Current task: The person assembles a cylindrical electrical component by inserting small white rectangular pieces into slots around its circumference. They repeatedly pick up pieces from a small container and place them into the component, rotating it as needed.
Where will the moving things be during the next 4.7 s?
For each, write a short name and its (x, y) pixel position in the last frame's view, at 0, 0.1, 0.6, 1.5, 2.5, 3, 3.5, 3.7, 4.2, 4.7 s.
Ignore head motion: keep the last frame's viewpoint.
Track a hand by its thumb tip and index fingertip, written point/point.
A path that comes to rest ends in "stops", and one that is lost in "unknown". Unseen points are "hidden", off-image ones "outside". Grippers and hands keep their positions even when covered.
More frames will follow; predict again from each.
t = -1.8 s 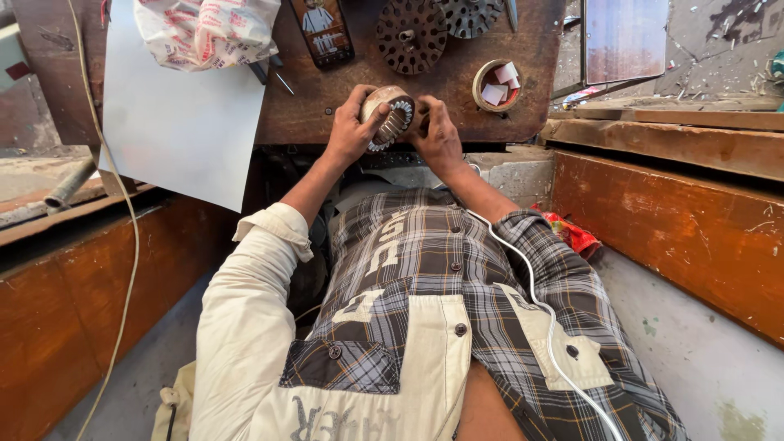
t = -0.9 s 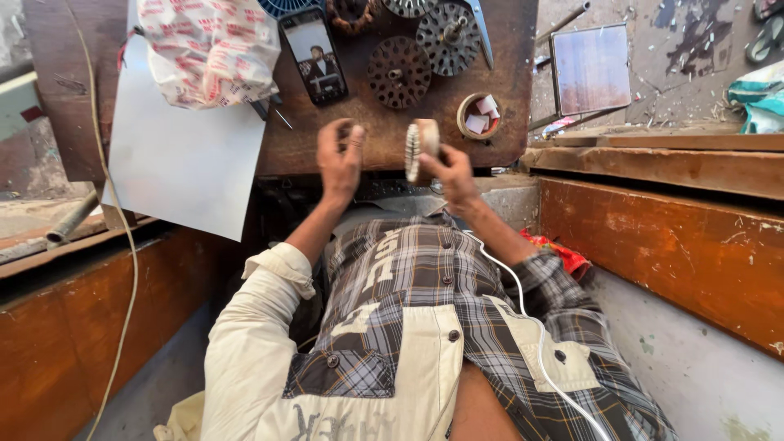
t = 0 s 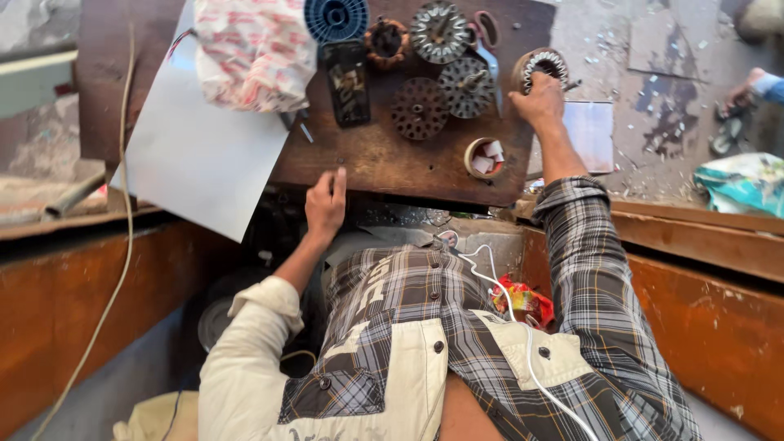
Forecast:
cylindrical motor stator with white slot inserts: (541, 74) (536, 64) (531, 86) stops
bunch of small white paper pieces: (488, 157) (488, 157) (488, 157) (488, 164) (484, 157) (487, 162) (481, 165) (480, 165) (498, 149) (292, 133)
left hand: (340, 170)/(338, 179) (319, 202)/(320, 211) (369, 171)/(354, 151) (404, 189)/(401, 185) (404, 192)/(401, 191) (404, 192)/(400, 193) (404, 193)/(399, 194) (404, 193)/(399, 193) (401, 193)/(397, 189) (247, 153)/(238, 147)
right hand: (511, 93)/(532, 85) (508, 90)/(525, 77) (515, 107)/(528, 91) (493, 165)/(500, 151) (482, 163)/(496, 150) (482, 170)/(494, 154) (480, 171)/(489, 156) (478, 170)/(489, 156) (500, 148)/(504, 137) (291, 143)/(288, 133)

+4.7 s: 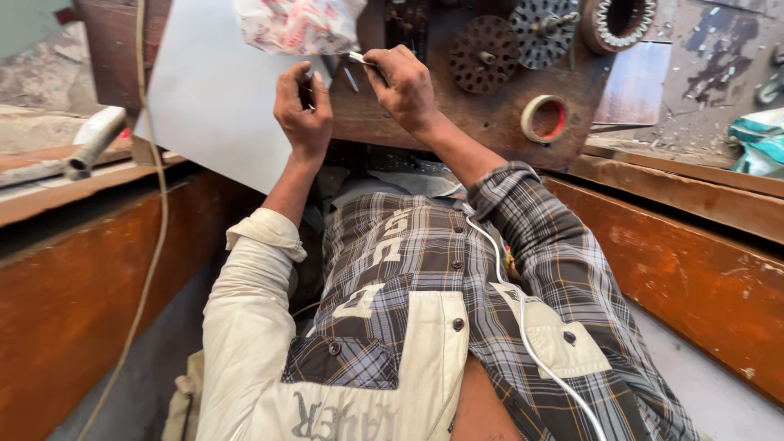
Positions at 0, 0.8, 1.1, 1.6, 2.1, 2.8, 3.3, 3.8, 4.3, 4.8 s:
roll of masking tape: (544, 119) (544, 119) (544, 119) (544, 119) (544, 119) (544, 119) (544, 119) (548, 125) (396, 3) outside
bunch of small white paper pieces: (358, 58) (320, 41) (337, 24) hidden hidden hidden hidden hidden hidden hidden
white plastic bag with red print: (298, 25) (298, 25) (298, 25) outside outside outside outside stops
left hand: (316, 77)/(307, 68) (299, 78)/(288, 63) (302, 76)/(290, 59) (334, 18)/(327, 14) (341, 6)/(336, 5) (324, 66)/(315, 47) (281, 176)/(279, 172) (340, 186)/(336, 180) (337, 207)/(331, 202) (316, 208)/(308, 204)
right hand: (368, 69)/(369, 56) (330, 53)/(328, 40) (336, 31)/(343, 25) (343, 41)/(349, 29) (339, 10)/(343, 14) (329, 16)/(337, 8) (381, 107)/(382, 92) (529, 125)/(587, 107) (372, 54)/outside (325, 41)/outside

